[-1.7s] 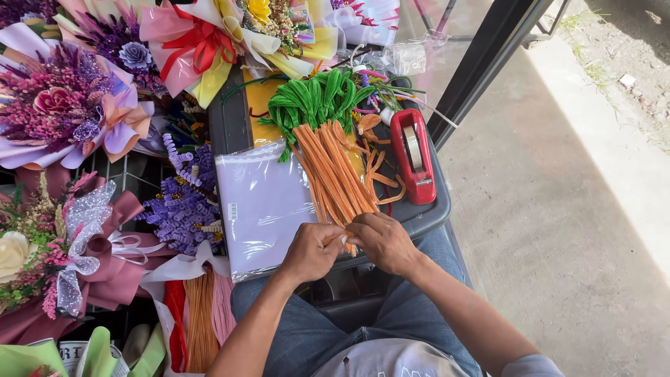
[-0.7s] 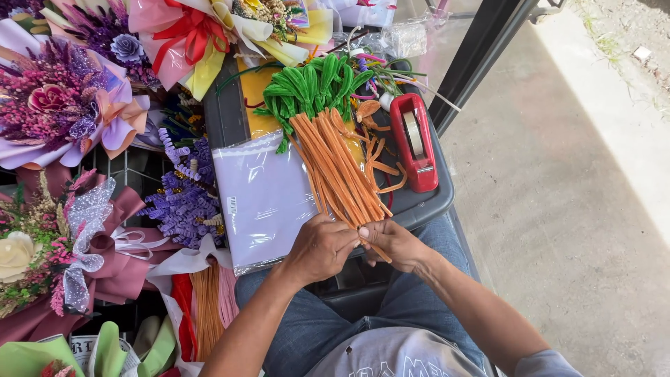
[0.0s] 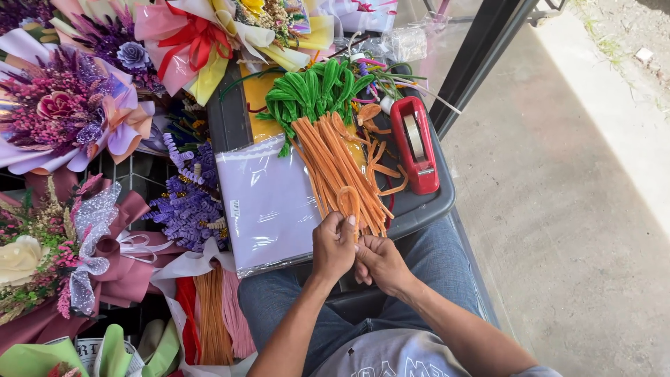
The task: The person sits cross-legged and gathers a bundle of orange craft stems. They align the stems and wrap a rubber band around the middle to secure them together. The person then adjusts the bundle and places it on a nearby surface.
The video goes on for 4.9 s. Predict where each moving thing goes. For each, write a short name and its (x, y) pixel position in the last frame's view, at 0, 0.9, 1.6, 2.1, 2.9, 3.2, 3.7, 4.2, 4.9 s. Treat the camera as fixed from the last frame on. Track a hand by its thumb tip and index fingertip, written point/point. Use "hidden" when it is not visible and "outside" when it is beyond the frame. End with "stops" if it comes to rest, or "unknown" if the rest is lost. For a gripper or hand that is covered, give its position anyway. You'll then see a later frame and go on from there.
orange pipe cleaner petal with stem: (350, 209) (356, 219) (352, 223) (355, 222) (358, 238) (356, 243) (355, 245) (355, 235) (354, 246)
left hand: (354, 217)/(354, 228) (351, 229)/(353, 252) (347, 230)/(355, 258) (359, 235)/(350, 238) (354, 226)/(355, 235) (352, 227)/(354, 238) stops
right hand: (349, 245)/(351, 258) (353, 223)/(357, 212) (355, 208)/(356, 212) (353, 217)/(353, 222) (354, 237)/(352, 238) (352, 239)/(352, 240) (354, 240)/(353, 241) (351, 240)/(353, 235) (358, 238)/(355, 238)

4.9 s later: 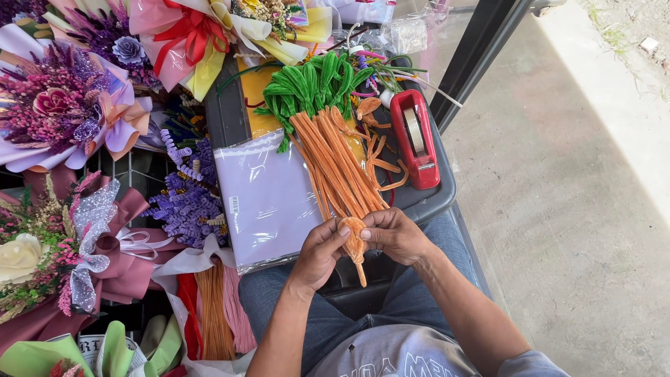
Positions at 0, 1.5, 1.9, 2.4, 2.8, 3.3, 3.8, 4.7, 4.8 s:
orange pipe cleaner petal with stem: (354, 242) (346, 217) (348, 223) (350, 228) (357, 231) stops
left hand: (348, 227)/(354, 231) (352, 215)/(344, 225) (343, 214)/(346, 213) (344, 219)/(345, 222) (350, 223)/(350, 225) (351, 219)/(353, 224) (352, 217)/(354, 227) (348, 220)/(365, 217) (356, 219)/(367, 227)
right hand: (358, 234)/(355, 234) (355, 233)/(348, 211) (348, 232)/(357, 254) (348, 230)/(352, 248) (347, 229)/(348, 241) (349, 231)/(349, 245) (353, 228)/(354, 243) (347, 233)/(349, 256) (352, 230)/(351, 252)

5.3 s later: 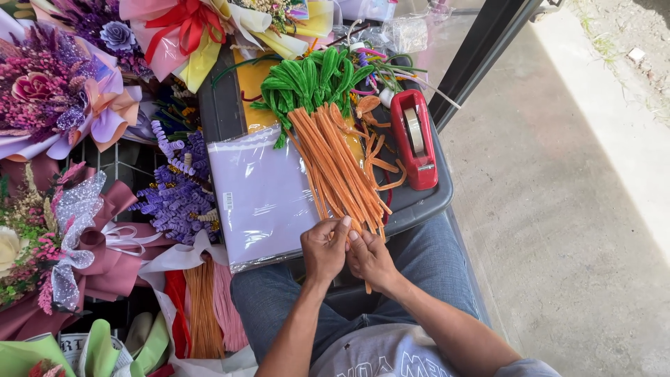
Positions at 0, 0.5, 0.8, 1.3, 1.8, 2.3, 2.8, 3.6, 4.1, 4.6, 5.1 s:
orange pipe cleaner petal with stem: (355, 229) (351, 241) (358, 235) (351, 239) (350, 240) (340, 225) (344, 229) (347, 234) (350, 236) (347, 232) (353, 231)
left hand: (348, 219)/(350, 242) (352, 222)/(351, 233) (358, 219)/(359, 227) (348, 222)/(365, 226) (345, 222)/(360, 228) (334, 203)/(334, 217) (335, 207)/(337, 218) (343, 209)/(342, 220) (345, 213)/(343, 225) (339, 208)/(341, 218) (345, 212)/(342, 225)
right hand: (353, 230)/(344, 250) (350, 232)/(342, 247) (354, 228)/(350, 246) (353, 234)/(347, 255) (352, 235)/(348, 256) (344, 236)/(349, 254) (344, 247)/(347, 268) (345, 235)/(353, 231) (348, 240)/(355, 233) (348, 234)/(352, 227) (346, 247)/(354, 245)

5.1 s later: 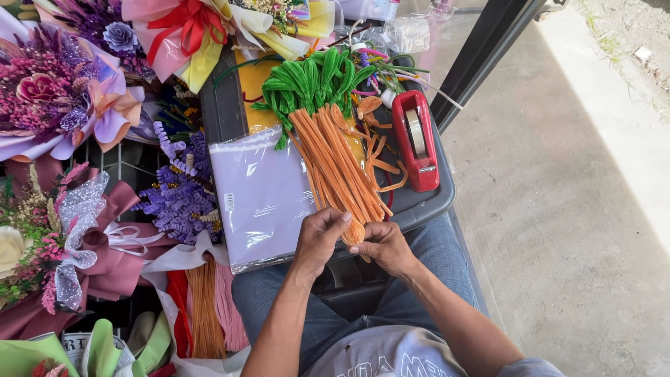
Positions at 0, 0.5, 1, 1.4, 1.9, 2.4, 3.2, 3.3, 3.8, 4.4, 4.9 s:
orange pipe cleaner petal with stem: (353, 232) (351, 228) (349, 222) (337, 216) (330, 211) (340, 212) (347, 217) (348, 217) (373, 165) (333, 107) (333, 107)
left hand: (345, 214)/(342, 227) (344, 208)/(345, 223) (353, 227)/(355, 242) (363, 235)/(366, 233) (350, 220)/(354, 225) (338, 233)/(354, 236) (349, 246)/(330, 205) (350, 245)/(325, 204) (346, 255)/(325, 223) (302, 262)/(298, 248) (304, 265)/(304, 254)
right hand: (346, 249)/(354, 246) (345, 247)/(352, 247) (348, 243)/(347, 239) (346, 242)/(349, 260) (342, 243)/(342, 266) (351, 236)/(344, 221) (349, 230)/(350, 240) (350, 230)/(350, 241) (374, 172)/(368, 179) (355, 161)/(358, 155) (353, 167)/(353, 173)

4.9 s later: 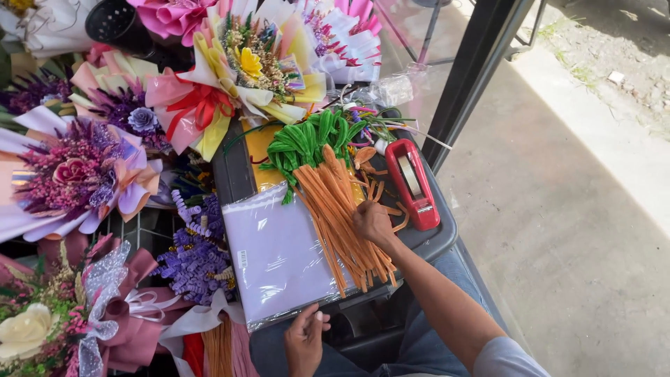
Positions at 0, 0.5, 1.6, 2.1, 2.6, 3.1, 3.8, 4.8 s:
long orange pipe cleaner: hidden (336, 179) (360, 257) (322, 260) (346, 301) (355, 285) (368, 279) (359, 283)
left hand: (319, 315)/(319, 304) (319, 312)/(321, 303) (339, 282)/(338, 275) (320, 275)/(325, 271) (341, 312)/(351, 307) (352, 298)/(355, 287) (359, 300)/(367, 298) (349, 288)/(354, 301)
right hand: (357, 213)/(357, 219) (348, 196)/(346, 202) (358, 262)/(352, 280) (348, 295)/(343, 278) (352, 296)/(342, 285) (359, 285)/(357, 265) (379, 256)/(379, 243) (366, 290)/(363, 293)

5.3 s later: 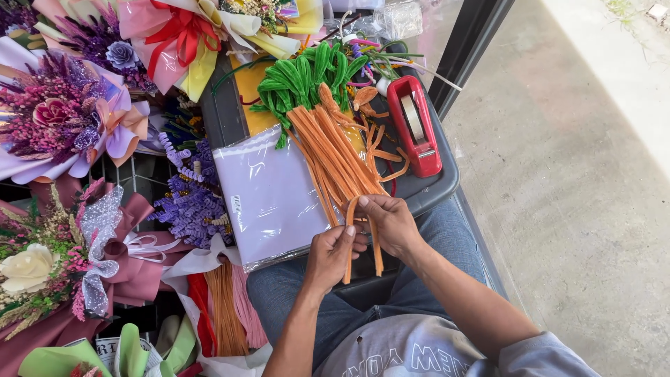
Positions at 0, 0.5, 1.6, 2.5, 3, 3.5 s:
long orange pipe cleaner: (357, 215) (356, 225) (365, 191) (356, 197) (350, 191) (346, 193)
left hand: (352, 227)/(364, 233) (357, 226)/(355, 249) (345, 221)/(342, 223) (351, 234)/(360, 235) stops
right hand: (356, 196)/(348, 203) (352, 195)/(341, 196) (355, 209)/(350, 219) (348, 215)/(349, 234) (340, 206)/(342, 232) (349, 220)/(333, 232)

